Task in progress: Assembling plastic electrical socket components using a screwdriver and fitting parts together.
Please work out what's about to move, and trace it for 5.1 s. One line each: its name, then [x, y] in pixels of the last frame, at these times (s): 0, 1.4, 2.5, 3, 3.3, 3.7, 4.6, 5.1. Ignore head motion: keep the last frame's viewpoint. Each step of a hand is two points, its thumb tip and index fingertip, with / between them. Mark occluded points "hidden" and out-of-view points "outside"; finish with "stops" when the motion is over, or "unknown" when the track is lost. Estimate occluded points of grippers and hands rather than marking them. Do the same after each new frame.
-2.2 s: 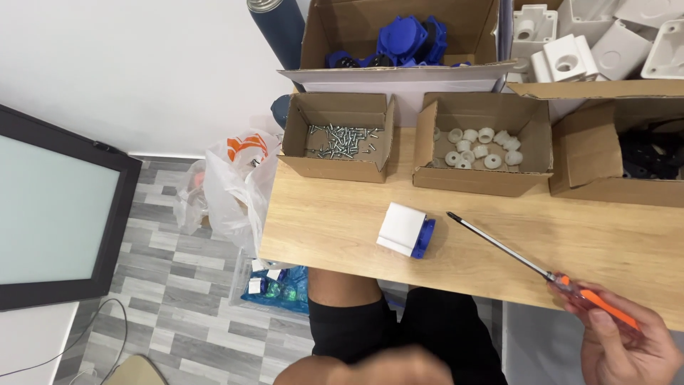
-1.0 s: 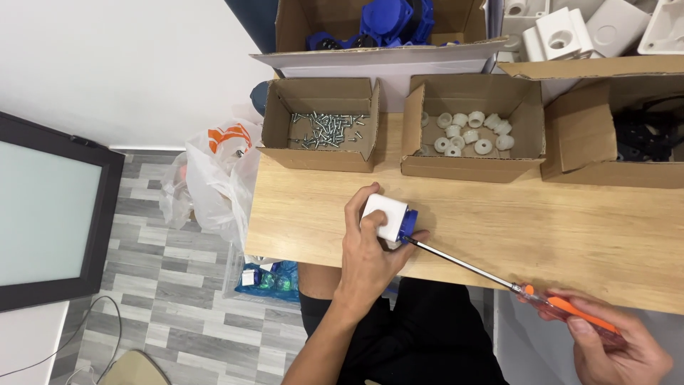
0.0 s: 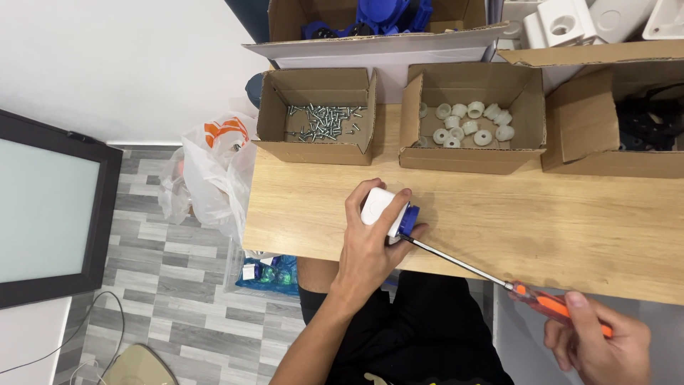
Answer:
orange-handled screwdriver: [509, 287] [509, 290] [520, 288] [519, 278] [523, 278] [525, 278] [531, 275] [530, 275]
left hand: [424, 227]/[410, 195] [406, 240]/[407, 192] [420, 234]/[412, 193] [416, 234]/[411, 195] stops
right hand: [573, 294]/[541, 317] [570, 296]/[576, 361] [584, 303]/[562, 294] [576, 286]/[556, 295] [561, 312]/[572, 292] [571, 304]/[572, 282] [575, 310]/[588, 295] [577, 303]/[586, 284]

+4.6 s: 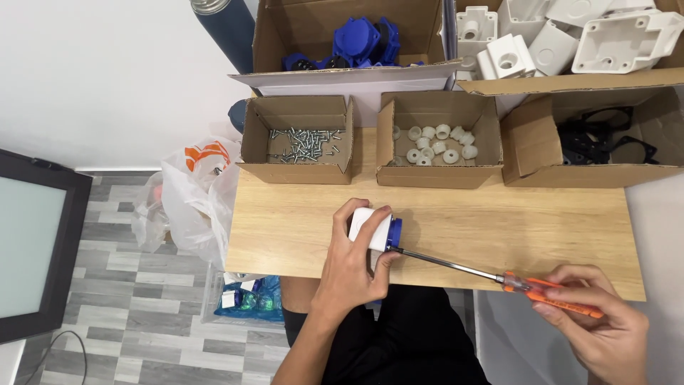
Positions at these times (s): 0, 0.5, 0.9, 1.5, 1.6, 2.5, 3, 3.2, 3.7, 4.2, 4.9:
left hand: [393, 247]/[389, 211] [392, 247]/[388, 211] [391, 248]/[387, 210] [392, 247]/[386, 211] [392, 247]/[387, 210] [395, 253]/[385, 210] [393, 254]/[383, 209] [394, 253]/[383, 208] [393, 253]/[383, 208] [385, 264]/[371, 219] [335, 195]/[325, 193]
right hand: [540, 310]/[549, 294] [542, 303]/[548, 284] [551, 290]/[528, 284] [552, 289]/[529, 279] [550, 285]/[528, 282] [546, 308]/[554, 289] [556, 290]/[536, 285] [544, 313]/[553, 297] [544, 314]/[542, 291] [549, 318]/[560, 301] [522, 310]/[533, 291]

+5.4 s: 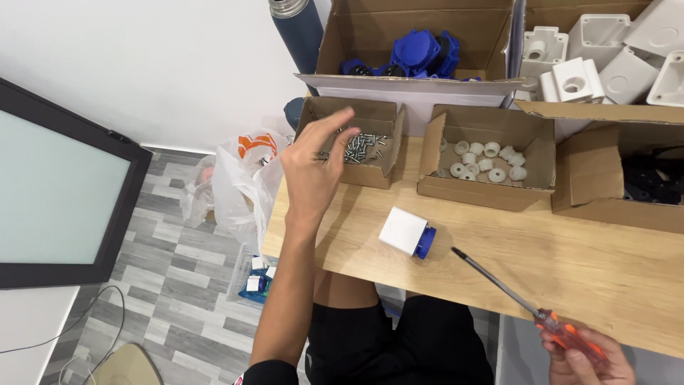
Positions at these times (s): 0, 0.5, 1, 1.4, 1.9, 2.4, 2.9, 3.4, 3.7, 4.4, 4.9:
orange-handled screwdriver: [534, 312] [547, 334] [519, 338] [516, 332] [517, 335] [522, 319] [529, 319] [533, 312] [539, 313] [538, 316] [535, 317]
left hand: [356, 130]/[354, 115] [426, 259]/[419, 208] [422, 266]/[406, 248] [415, 259]/[425, 229] [413, 265]/[430, 247] [408, 262]/[427, 247] [412, 265]/[426, 242] stops
right hand: [572, 352]/[579, 332] [575, 382]/[564, 334] [540, 372]/[541, 348] [533, 364]/[541, 344] [551, 358]/[528, 333] [545, 350]/[552, 321] [579, 339]/[563, 322] [604, 326]/[578, 312] [588, 347]/[596, 324] [577, 351]/[590, 333] [585, 344]/[583, 324]

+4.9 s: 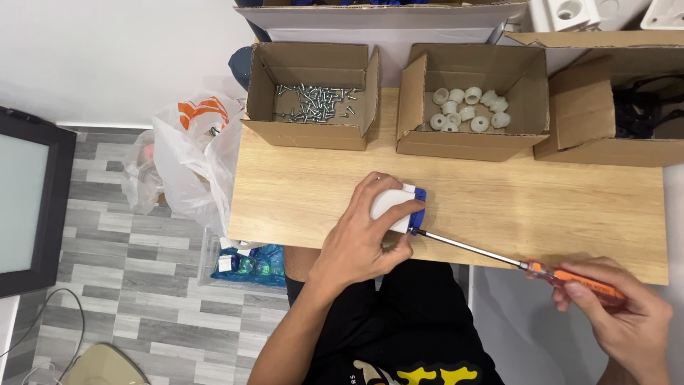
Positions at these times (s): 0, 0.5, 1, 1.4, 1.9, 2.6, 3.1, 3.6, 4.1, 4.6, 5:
orange-handled screwdriver: [522, 265] [518, 263] [523, 268] [523, 270] [519, 273] [514, 275] [511, 275] [533, 271] [505, 270] [551, 255] [554, 239]
blue socket with hinged lid: [417, 209] [418, 209] [418, 209] [419, 209] [419, 210] [417, 208] [416, 208] [417, 211] [430, 222] stops
small silver screw: hidden hidden hidden hidden hidden hidden hidden [424, 215] [425, 237] hidden hidden
left hand: [402, 235]/[418, 207] [407, 237]/[420, 207] [419, 238]/[420, 207] [419, 237]/[428, 210] [415, 234]/[424, 208] [415, 234]/[424, 206] [415, 234]/[425, 207] [419, 238]/[421, 203] [439, 243]/[463, 229] [294, 181]/[320, 171] [305, 86]/[283, 51]
right hand: [570, 286]/[568, 267] [575, 282]/[561, 260] [557, 302]/[573, 288] [566, 292]/[569, 273] [574, 283]/[556, 279] [565, 291]/[549, 284] [565, 287]/[547, 280] [575, 311]/[592, 296] [542, 310]/[563, 298] [576, 301]/[599, 292] [581, 274]/[604, 269]

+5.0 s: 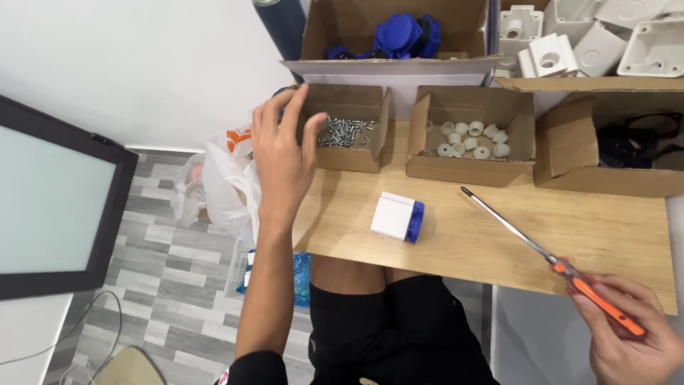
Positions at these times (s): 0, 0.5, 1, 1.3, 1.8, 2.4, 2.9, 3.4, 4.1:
orange-handled screwdriver: [552, 260] [513, 226] [510, 216] stops
white plastic socket housing: [392, 216] [399, 218] [428, 227] [418, 226] hidden hidden [399, 204] stops
blue socket with hinged lid: [415, 221] [419, 217] [457, 221] [459, 230] [460, 229] [465, 233] [480, 231] [479, 242] [483, 232]
black square rubber gasket: hidden hidden hidden hidden hidden hidden [474, 210] [619, 165] hidden
left hand: [323, 116]/[308, 91] [404, 204]/[413, 191] [433, 205]/[443, 203] [422, 202]/[432, 199] [442, 212]/[453, 202] [464, 219]/[462, 221] [452, 206]/[456, 212] [571, 190]/[578, 179] [538, 160]/[549, 151]
right hand: [575, 293]/[597, 288] [542, 244]/[549, 240] [437, 259]/[465, 204] [445, 251]/[461, 208] [452, 257]/[469, 209] [454, 254]/[475, 210] [460, 251]/[491, 210] [456, 254]/[487, 219] [466, 257]/[487, 211]

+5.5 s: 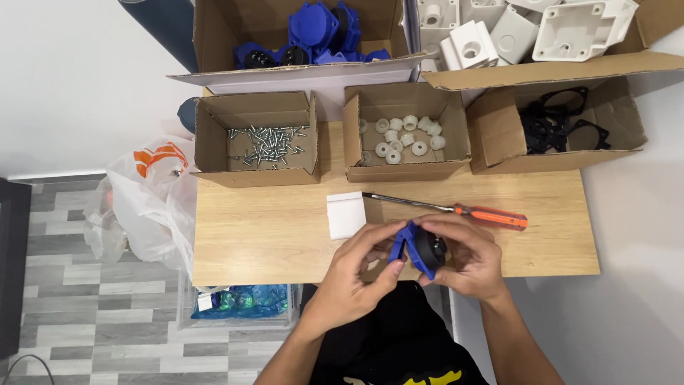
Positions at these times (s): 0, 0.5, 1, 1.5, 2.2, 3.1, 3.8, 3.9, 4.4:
blue socket with hinged lid: [418, 250] [412, 258] [434, 238] [451, 229] [428, 239] [424, 244] [427, 249] [426, 255] [387, 301]
left hand: [402, 266]/[404, 224] [400, 279]/[403, 233] [401, 241]/[412, 217] [424, 193]/[440, 185] [456, 214]/[455, 208] [453, 232]/[459, 221] [432, 286]/[430, 239] [424, 291]/[418, 239] [397, 324]/[386, 271]
right hand: [424, 283]/[426, 224] [414, 280]/[426, 236] [466, 243]/[435, 217] [485, 234]/[442, 219] [434, 263]/[415, 239] [428, 267]/[418, 232] [434, 276]/[436, 231] [427, 283]/[439, 238] [403, 294]/[400, 276]

